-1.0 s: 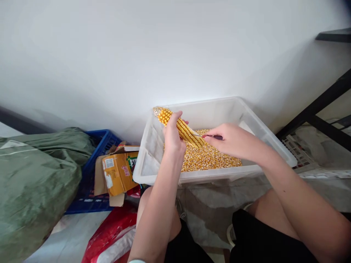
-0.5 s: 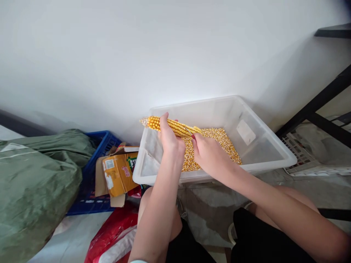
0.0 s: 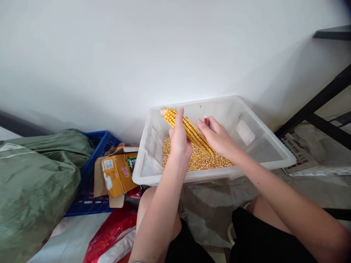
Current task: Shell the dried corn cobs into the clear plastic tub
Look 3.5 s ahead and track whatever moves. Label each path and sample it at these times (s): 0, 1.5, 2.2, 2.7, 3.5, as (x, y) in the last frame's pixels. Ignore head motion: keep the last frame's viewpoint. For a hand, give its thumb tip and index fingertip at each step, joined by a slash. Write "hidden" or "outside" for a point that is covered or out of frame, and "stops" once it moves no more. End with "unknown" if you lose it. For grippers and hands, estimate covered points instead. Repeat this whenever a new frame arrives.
dried yellow corn cob: (188, 130) (174, 124) (176, 123) stops
small red-handled screwdriver: (206, 119) (217, 132) (203, 139) (201, 135) (206, 136)
left hand: (184, 110)/(185, 118) (157, 105)/(163, 109) (164, 106)/(169, 115) unknown
right hand: (197, 122)/(205, 130) (212, 133)/(213, 140) (209, 143)/(212, 153) (207, 140)/(207, 146) (210, 139)/(212, 147)

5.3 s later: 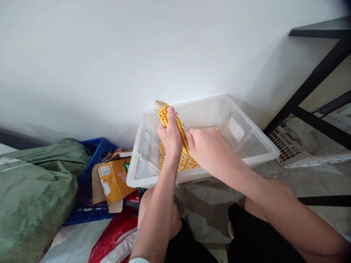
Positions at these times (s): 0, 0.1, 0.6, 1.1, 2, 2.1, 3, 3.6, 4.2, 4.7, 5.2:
dried yellow corn cob: (174, 126) (175, 125) (172, 127) (182, 132) (179, 133) (183, 133) (187, 135) (188, 136) (178, 127) (183, 125) (185, 128)
small red-handled screwdriver: (186, 131) (186, 131) (196, 129) (191, 123) (199, 156) stops
right hand: (191, 136)/(192, 147) (191, 136)/(192, 146) (195, 130)/(202, 142) (183, 127)/(183, 128) (191, 120)/(189, 129) (186, 121)/(184, 135) (190, 114)/(193, 135) (190, 116)/(192, 133) (188, 120)/(191, 140) (193, 119)/(195, 135) (194, 120)/(199, 134)

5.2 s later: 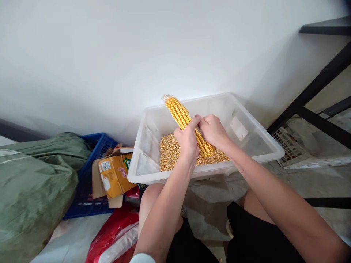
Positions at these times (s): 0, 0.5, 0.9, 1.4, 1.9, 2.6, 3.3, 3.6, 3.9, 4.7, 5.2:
dried yellow corn cob: (189, 125) (178, 123) (158, 118) (164, 126) (159, 122) (161, 120) (157, 110) (157, 112) (156, 113) (165, 115) (168, 115)
small red-handled screwdriver: (202, 153) (202, 153) (202, 153) (193, 153) (176, 118) (169, 133) (165, 134) (171, 134) (175, 135) hidden (183, 125)
left hand: (202, 117)/(195, 127) (190, 113)/(187, 121) (173, 113)/(171, 119) (156, 109)/(168, 117) (153, 109)/(161, 115) (157, 106)/(165, 112) (163, 103)/(168, 111) unknown
right hand: (197, 116)/(202, 131) (197, 117)/(196, 128) (201, 146)/(202, 147) (206, 158)/(205, 157) (199, 114)/(200, 122) (197, 134)/(206, 145) (194, 138)/(199, 147) (194, 142)/(193, 144) (193, 145)/(191, 143) (197, 131)/(203, 144) (196, 133)/(197, 143)

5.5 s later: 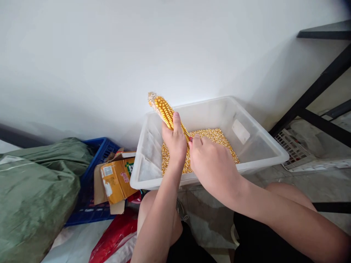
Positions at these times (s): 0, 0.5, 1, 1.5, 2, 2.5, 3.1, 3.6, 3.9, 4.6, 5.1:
dried yellow corn cob: (170, 119) (174, 125) (179, 124) (181, 122) (180, 124) (186, 126) (187, 127) (184, 123) (181, 127) (194, 129) (190, 129)
small red-handled screwdriver: (190, 139) (209, 128) (207, 128) (201, 130) (204, 130) (213, 121) (213, 123) (204, 125) (215, 130) hidden hidden
left hand: (178, 113)/(179, 118) (171, 113)/(181, 122) (181, 114)/(186, 124) (188, 115)/(189, 127) (185, 114)/(187, 127) (189, 114)/(190, 126) (198, 119)/(192, 128) (193, 118)/(186, 128) (179, 112)/(183, 124) (193, 114)/(199, 124) (186, 111)/(189, 126)
right hand: (197, 145)/(197, 150) (206, 130)/(210, 142) (204, 130)/(210, 142) (204, 132)/(208, 146) (204, 131)/(213, 147) (210, 123)/(218, 138) (209, 124)/(221, 138) (205, 126)/(212, 139) (210, 132)/(215, 139) (199, 115)/(200, 137) (196, 115)/(200, 132)

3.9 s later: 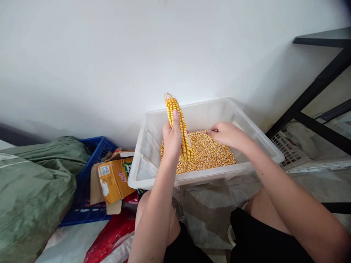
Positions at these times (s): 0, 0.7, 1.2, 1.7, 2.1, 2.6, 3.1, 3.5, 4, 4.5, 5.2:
dried yellow corn cob: (179, 127) (192, 129) (189, 129) (185, 130) (191, 132) (190, 133) (164, 130) (159, 134) (159, 130) (159, 128) (156, 125)
small red-handled screwdriver: (213, 131) hidden hidden hidden hidden hidden (201, 155) (199, 148) (192, 134) (190, 141) (181, 149)
left hand: (178, 112)/(182, 124) (192, 115)/(197, 124) (185, 111)/(188, 126) (181, 112)/(190, 122) (192, 113)/(196, 129) (195, 114)/(195, 126) (178, 123)/(167, 127) (153, 114)/(158, 120) (149, 111)/(156, 118) (160, 110)/(160, 115) (161, 111)/(158, 118)
right hand: (208, 133)/(213, 139) (198, 116)/(198, 137) (195, 116)/(198, 132) (186, 120)/(186, 125) (193, 114)/(192, 131) (191, 115)/(190, 131) (198, 148)/(197, 147) (203, 155)/(205, 154) (198, 136)/(193, 136) (197, 144)/(188, 145) (185, 151)/(184, 154)

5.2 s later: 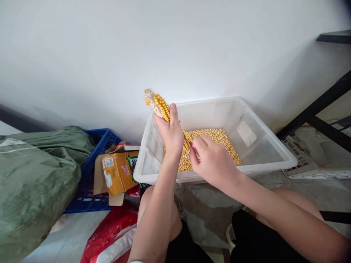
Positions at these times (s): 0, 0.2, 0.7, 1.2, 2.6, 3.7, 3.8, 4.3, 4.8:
dried yellow corn cob: (167, 118) (169, 119) (173, 121) (172, 119) (183, 125) (189, 125) (189, 125) (190, 127) (195, 128)
small red-handled screwdriver: (192, 145) (195, 143) (206, 135) (193, 136) (212, 128) (208, 135) (206, 135) (218, 126) (225, 126)
left hand: (174, 104)/(169, 112) (177, 104)/(168, 112) (174, 102)/(174, 109) (180, 104)/(175, 112) (169, 106)/(183, 117) (190, 107)/(194, 119) (190, 107)/(194, 119) (187, 107)/(193, 119) (208, 113)/(202, 124)
right hand: (196, 148)/(194, 151) (194, 152)/(190, 155) (203, 136)/(204, 140) (198, 142)/(195, 147) (209, 130)/(211, 133) (209, 136)/(208, 140) (208, 138)/(206, 141) (214, 127)/(214, 132) (217, 125)/(220, 131)

